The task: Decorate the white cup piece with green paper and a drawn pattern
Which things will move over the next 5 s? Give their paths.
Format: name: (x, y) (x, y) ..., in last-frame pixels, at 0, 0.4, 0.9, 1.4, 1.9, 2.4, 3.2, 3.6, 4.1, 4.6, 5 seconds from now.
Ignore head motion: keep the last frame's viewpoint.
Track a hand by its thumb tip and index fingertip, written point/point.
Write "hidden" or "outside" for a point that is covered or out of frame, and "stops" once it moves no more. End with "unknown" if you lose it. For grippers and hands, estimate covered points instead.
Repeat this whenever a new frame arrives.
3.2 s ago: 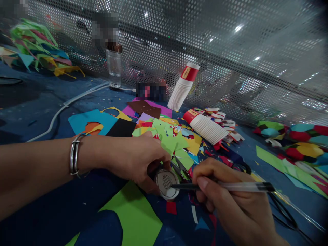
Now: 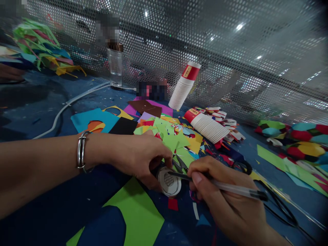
clear pen with black ends: (216, 184) (209, 181) (214, 186) (206, 183) (214, 182) (212, 182) (221, 178) (226, 176) (238, 176) (245, 177) (243, 173)
left hand: (161, 193)/(169, 173) (161, 194)/(170, 173) (161, 194)/(169, 174) (160, 193)/(164, 175) (161, 196)/(168, 174) (161, 193)/(168, 173) (161, 194)/(168, 174) (158, 193)/(168, 174) (165, 191)/(175, 169) (179, 174)/(179, 168) (170, 166)/(164, 167)
right hand: (196, 171)/(191, 181) (192, 170)/(186, 179) (194, 173)/(189, 183) (189, 172)/(182, 184) (195, 169)/(189, 184) (193, 173)/(190, 188) (200, 168)/(201, 186) (203, 166)/(202, 180) (212, 163)/(207, 173) (213, 163)/(210, 172) (219, 161)/(216, 167)

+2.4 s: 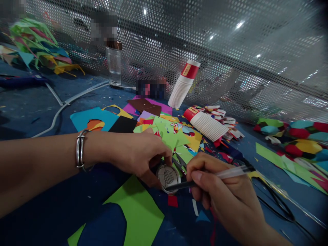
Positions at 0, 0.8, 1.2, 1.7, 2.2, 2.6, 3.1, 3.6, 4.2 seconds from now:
clear pen with black ends: (211, 178) (220, 175) (224, 172) (237, 172) (243, 174) (241, 169) (229, 164) (214, 167) (215, 169)
left hand: (161, 190)/(168, 171) (161, 191)/(167, 172) (158, 190)/(168, 171) (164, 189)/(174, 167) (178, 171)/(178, 166) (169, 164)/(164, 165) (172, 202)/(170, 161) (171, 201)/(169, 168) (169, 202)/(168, 170)
right hand: (192, 170)/(189, 185) (199, 165)/(200, 183) (202, 163)/(201, 177) (211, 161)/(206, 170) (212, 160)/(209, 169) (218, 158)/(215, 164) (209, 150)/(203, 160) (197, 157)/(196, 170) (200, 157)/(197, 171)

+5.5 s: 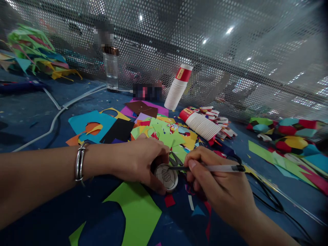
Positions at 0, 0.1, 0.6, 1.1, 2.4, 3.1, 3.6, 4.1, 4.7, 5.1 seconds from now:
clear pen with black ends: (207, 168) (206, 167) (207, 170) (206, 168) (205, 171) (203, 173) (201, 173) stops
right hand: (192, 159)/(189, 172) (192, 159)/(189, 171) (190, 161)/(187, 173) (190, 159)/(186, 170) (189, 160)/(185, 173) (187, 163)/(182, 174) (186, 163)/(181, 174) (185, 163)/(180, 174) (187, 165)/(182, 177) (185, 164)/(180, 173)

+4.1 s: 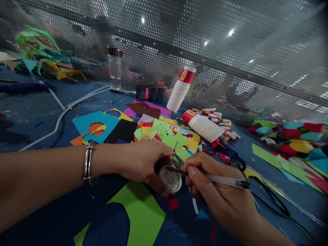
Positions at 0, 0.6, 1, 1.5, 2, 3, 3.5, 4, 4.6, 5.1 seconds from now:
clear pen with black ends: (208, 177) (209, 178) (206, 176) (213, 177) (214, 176) (219, 180) (217, 181) (210, 178) (208, 175) (212, 175)
right hand: (191, 166)/(185, 176) (192, 168)/(188, 179) (191, 167)/(186, 176) (195, 166)/(191, 179) (198, 165)/(194, 178) (199, 169)/(196, 183) (197, 169)/(192, 186) (192, 167)/(186, 182) (192, 164)/(187, 176) (196, 164)/(192, 177)

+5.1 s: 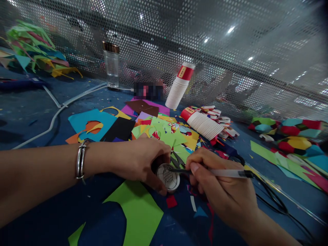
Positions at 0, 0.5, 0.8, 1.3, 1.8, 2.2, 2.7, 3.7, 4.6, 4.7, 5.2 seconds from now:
clear pen with black ends: (210, 172) (208, 174) (206, 174) (207, 178) (210, 178) (214, 178) (214, 172) (218, 178) (208, 177) (207, 177) (205, 173)
right hand: (194, 162)/(189, 175) (191, 162)/(186, 176) (186, 163)/(183, 175) (188, 164)/(183, 178) (189, 167)/(183, 181) (194, 167)/(187, 182) (196, 161)/(191, 172) (196, 165)/(191, 181) (190, 165)/(184, 181) (190, 165)/(183, 179) (188, 162)/(183, 174)

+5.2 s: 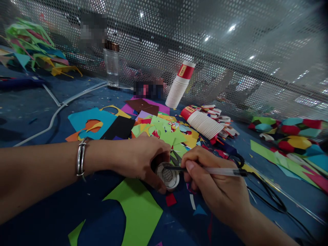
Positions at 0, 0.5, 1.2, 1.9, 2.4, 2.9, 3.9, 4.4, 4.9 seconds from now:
clear pen with black ends: (205, 171) (209, 172) (207, 175) (210, 177) (207, 176) (212, 177) (214, 171) (216, 174) (215, 173)
right hand: (188, 160)/(183, 172) (192, 161)/(187, 173) (189, 163)/(184, 175) (189, 166)/(183, 181) (187, 165)/(182, 177) (192, 167)/(187, 182) (195, 159)/(188, 172) (195, 164)/(191, 179) (195, 164)/(191, 179)

